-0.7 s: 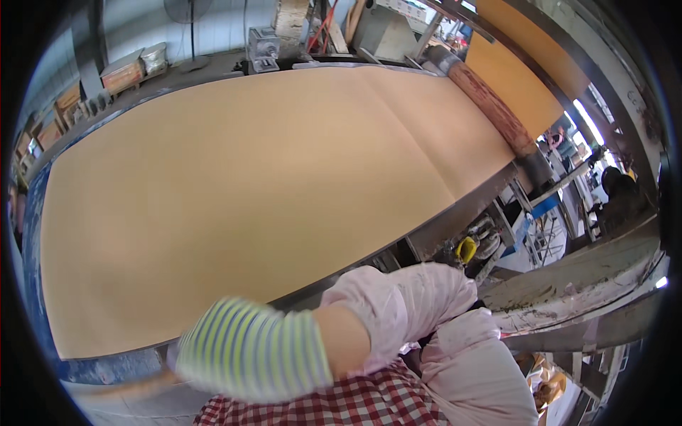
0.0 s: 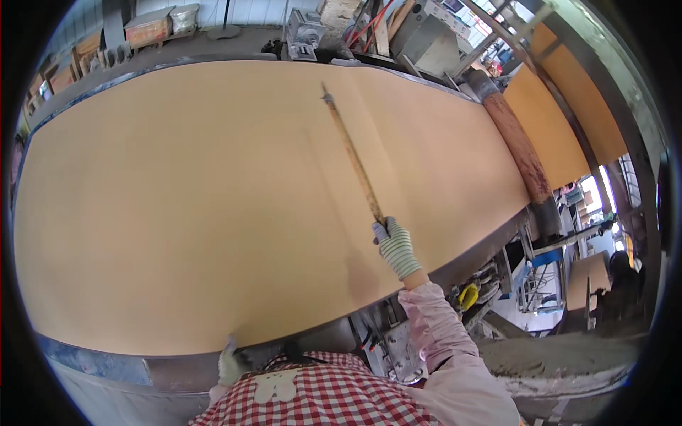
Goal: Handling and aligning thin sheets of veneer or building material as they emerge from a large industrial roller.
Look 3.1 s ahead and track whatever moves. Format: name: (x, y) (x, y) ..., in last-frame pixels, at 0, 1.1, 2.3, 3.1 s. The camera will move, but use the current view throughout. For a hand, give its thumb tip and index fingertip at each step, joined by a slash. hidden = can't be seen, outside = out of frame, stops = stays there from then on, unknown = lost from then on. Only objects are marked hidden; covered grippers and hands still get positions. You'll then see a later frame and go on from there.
long wooden stick with blade tip: (354, 158) (327, 275) (279, 206) (251, 256)
large thin tan sheet: (442, 165) (442, 165) (251, 198) (272, 212)
left hand: (229, 337)/(242, 337) (129, 349)/(138, 351) (110, 343)/(108, 334) (190, 348)/(196, 338)
right hand: (374, 224)/(379, 227) (421, 325)/(423, 326) (308, 284)/(316, 283) (297, 343)/(303, 337)

